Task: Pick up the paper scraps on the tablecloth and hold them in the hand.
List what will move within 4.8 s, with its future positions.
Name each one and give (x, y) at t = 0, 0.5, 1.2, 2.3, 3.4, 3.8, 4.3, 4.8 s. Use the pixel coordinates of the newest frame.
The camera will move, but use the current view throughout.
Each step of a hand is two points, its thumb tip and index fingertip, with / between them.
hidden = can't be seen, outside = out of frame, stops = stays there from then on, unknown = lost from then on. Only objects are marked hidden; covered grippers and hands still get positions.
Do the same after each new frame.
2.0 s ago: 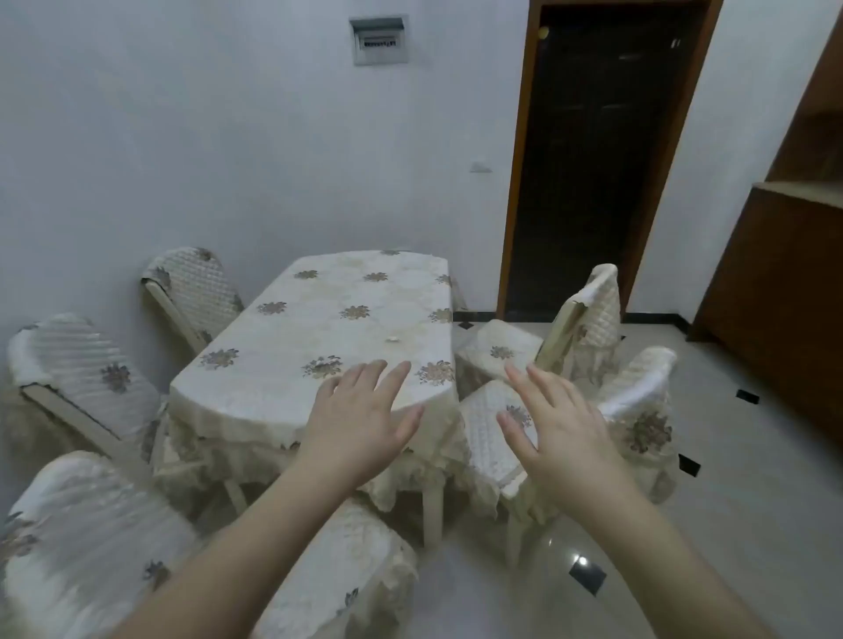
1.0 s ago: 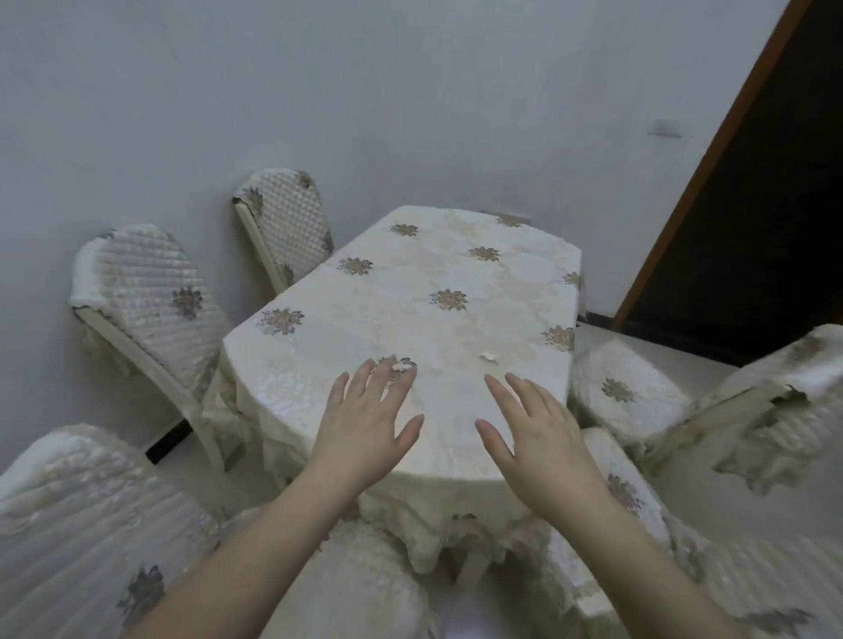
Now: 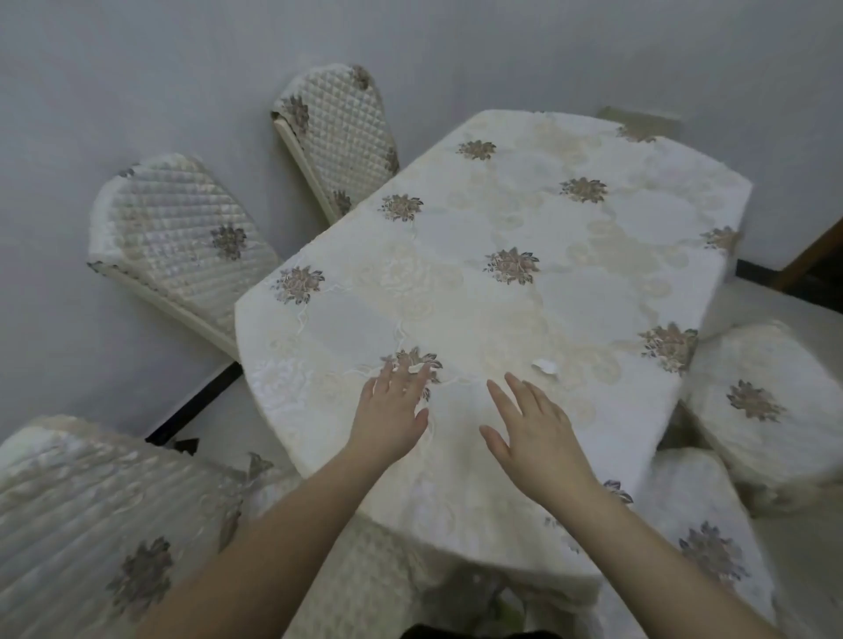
crumpled off-white paper scrap: (418, 368) (426, 370) (439, 374) hidden hidden hidden hidden hidden
left hand: (426, 408)/(423, 363) (426, 387)/(421, 361) (442, 379)/(433, 385) (386, 439)/(406, 438) outside unknown
right hand: (484, 424)/(493, 380) (516, 385)/(524, 346) (548, 376)/(544, 372) (548, 459)/(524, 443) outside unknown

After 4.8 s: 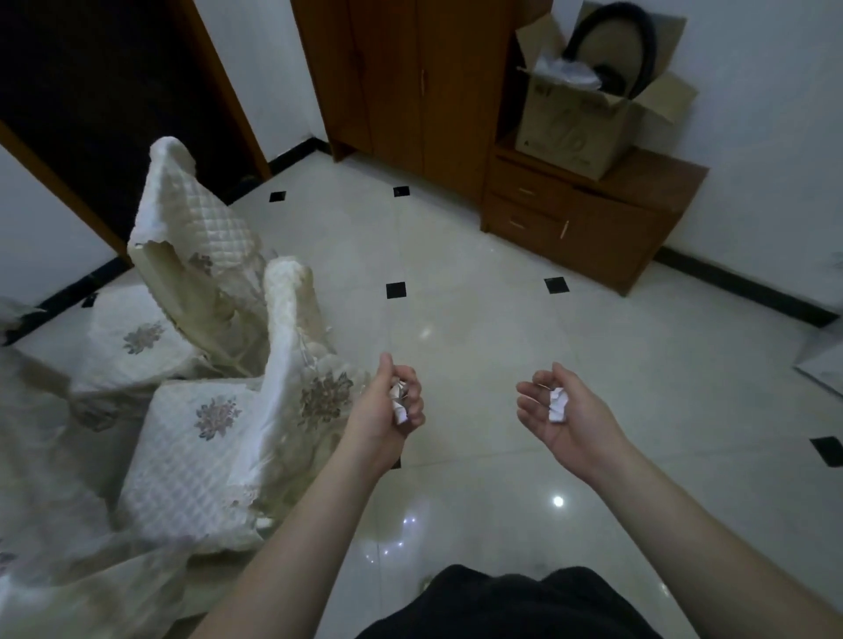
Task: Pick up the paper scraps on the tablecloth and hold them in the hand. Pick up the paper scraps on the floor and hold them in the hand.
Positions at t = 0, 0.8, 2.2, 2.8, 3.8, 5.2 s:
crumpled off-white paper scrap: (399, 402) (444, 244) (363, 120) (303, 143) (273, 177) (323, 329)
folded white paper scrap: (557, 404) (571, 220) (416, 114) (347, 119) (264, 169) hidden
left hand: (391, 353)/(409, 379) (449, 222)/(448, 230) (353, 108)/(358, 111) (291, 133)/(294, 134) (248, 183)/(245, 174) (312, 332)/(311, 324)
right hand: (549, 364)/(536, 380) (560, 199)/(551, 206) (401, 104)/(393, 113) (329, 117)/(326, 125) (244, 170)/(250, 178) (326, 331)/(319, 336)

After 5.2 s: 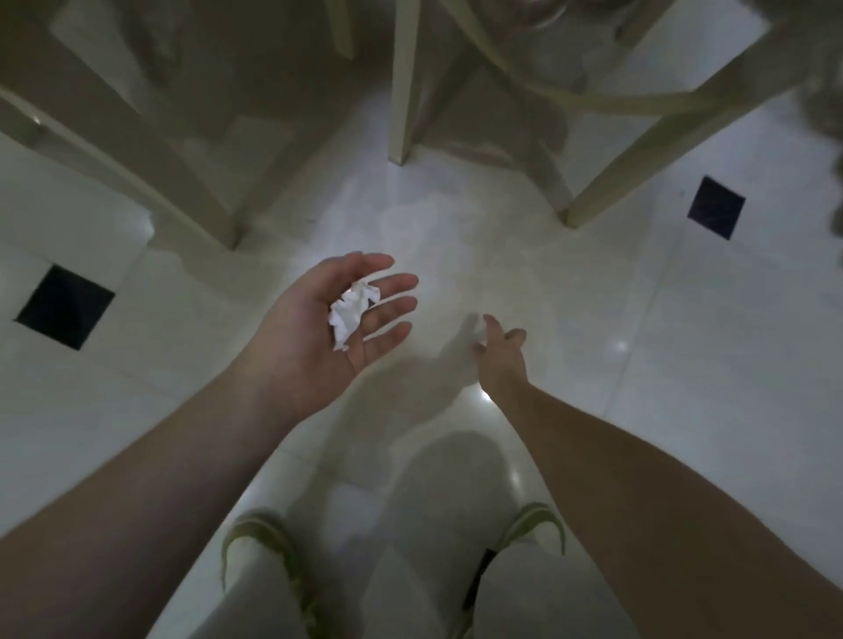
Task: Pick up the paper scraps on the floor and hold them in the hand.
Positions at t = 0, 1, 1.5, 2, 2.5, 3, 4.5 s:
right hand: (480, 343)/(481, 318) (808, 372)/(832, 623) unknown

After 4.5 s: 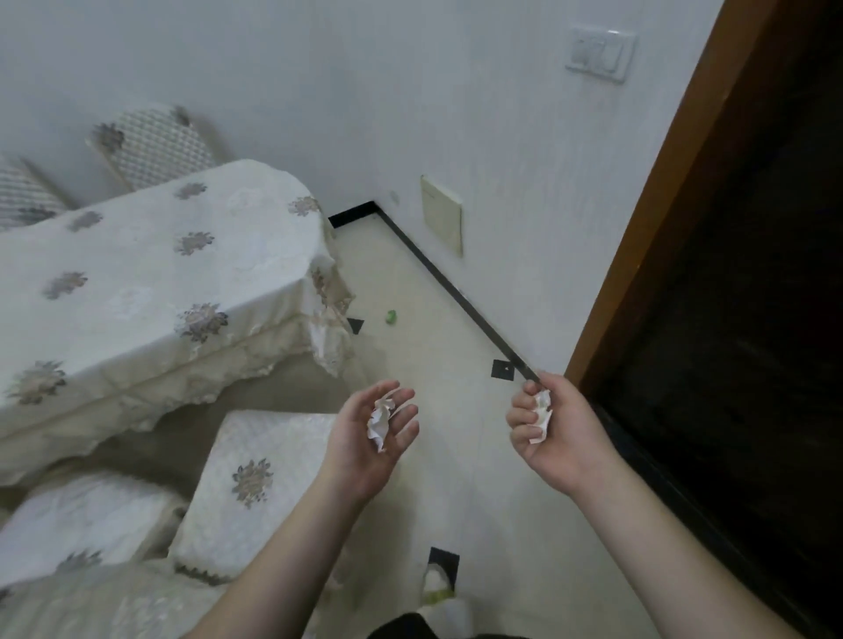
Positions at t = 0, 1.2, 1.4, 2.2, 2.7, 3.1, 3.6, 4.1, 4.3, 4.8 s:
crumpled off-white paper scrap: (381, 422) (382, 195) (379, 170) (272, 207) hidden hidden hidden hidden hidden hidden
folded white paper scrap: (541, 418) (450, 178) (431, 147) (319, 154) (297, 169) (298, 182) (304, 174) stops
clear plastic wrapper: (129, 303) (129, 303) (129, 303) (129, 303) (129, 303) (129, 303) (257, 245) (252, 235) (248, 233) (267, 233)
left hand: (392, 390)/(404, 386) (385, 180)/(390, 177) (377, 160)/(384, 150) (264, 196)/(268, 196) (252, 227)/(253, 225) (259, 227)/(225, 240) (264, 241)/(262, 255) (258, 238)/(250, 239) (251, 233)/(234, 237) (239, 223)/(253, 229)
right hand: (529, 374)/(534, 390) (437, 157)/(442, 170) (420, 130)/(423, 141) (307, 138)/(312, 157) (279, 164)/(287, 173) (283, 184)/(287, 182) (288, 175)/(294, 177) (289, 175)/(292, 173) stops

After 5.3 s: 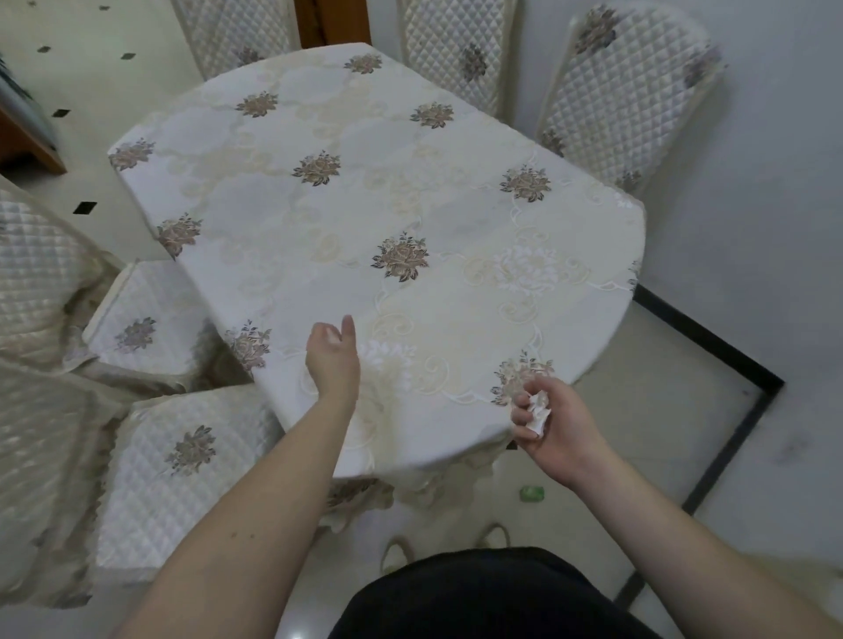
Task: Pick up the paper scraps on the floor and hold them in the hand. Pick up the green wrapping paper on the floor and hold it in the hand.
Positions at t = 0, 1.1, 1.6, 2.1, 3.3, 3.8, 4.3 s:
folded white paper scrap: (539, 414) (544, 454) hidden hidden hidden hidden hidden
green wrapping paper: (531, 494) (531, 494) (531, 494) (531, 494) (531, 494) (555, 507) (589, 526)
left hand: (344, 318)/(342, 342) (384, 370)/(397, 356) (539, 406)/(499, 419) (635, 442)/(604, 446) (531, 461)/(521, 464) (532, 472)/(524, 475) (567, 506)/(558, 509)
right hand: (522, 380)/(529, 389) (538, 415)/(545, 427) (619, 473)/(626, 507) (681, 457)/(675, 482) (533, 497)/(536, 475) (548, 505)/(548, 504) (580, 522)/(588, 536)

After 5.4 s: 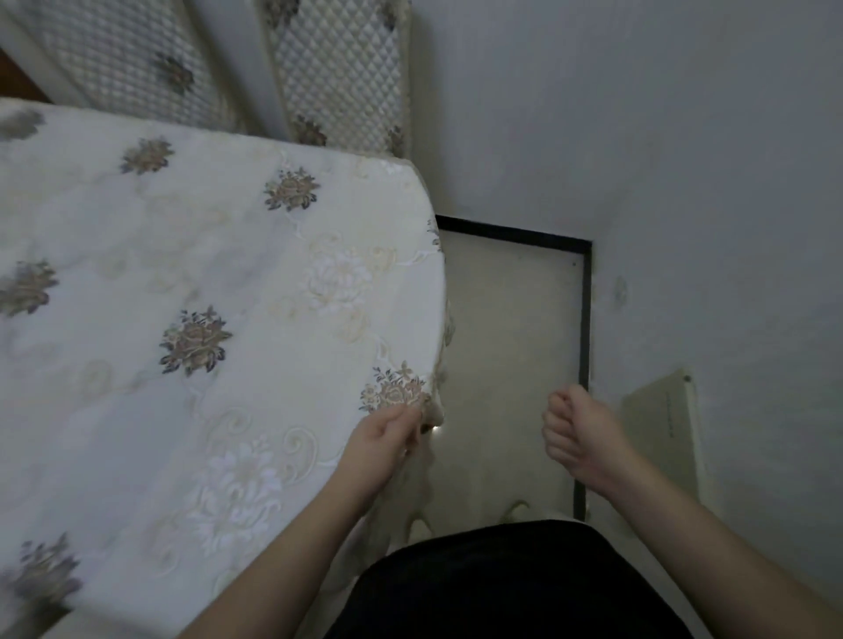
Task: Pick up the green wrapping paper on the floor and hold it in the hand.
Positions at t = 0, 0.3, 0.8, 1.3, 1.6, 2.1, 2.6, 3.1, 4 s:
clear plastic wrapper: hidden (365, 415) (333, 451) outside hidden hidden hidden hidden hidden
green wrapping paper: (533, 413) (538, 385) (458, 359) outside outside hidden hidden hidden hidden
left hand: (417, 407)/(413, 443) (368, 376)/(373, 406) (304, 409)/(331, 429) outside unknown
right hand: (549, 395)/(572, 415) (511, 348)/(537, 362) (422, 319)/(455, 338) (206, 608)/(235, 635) outside unknown

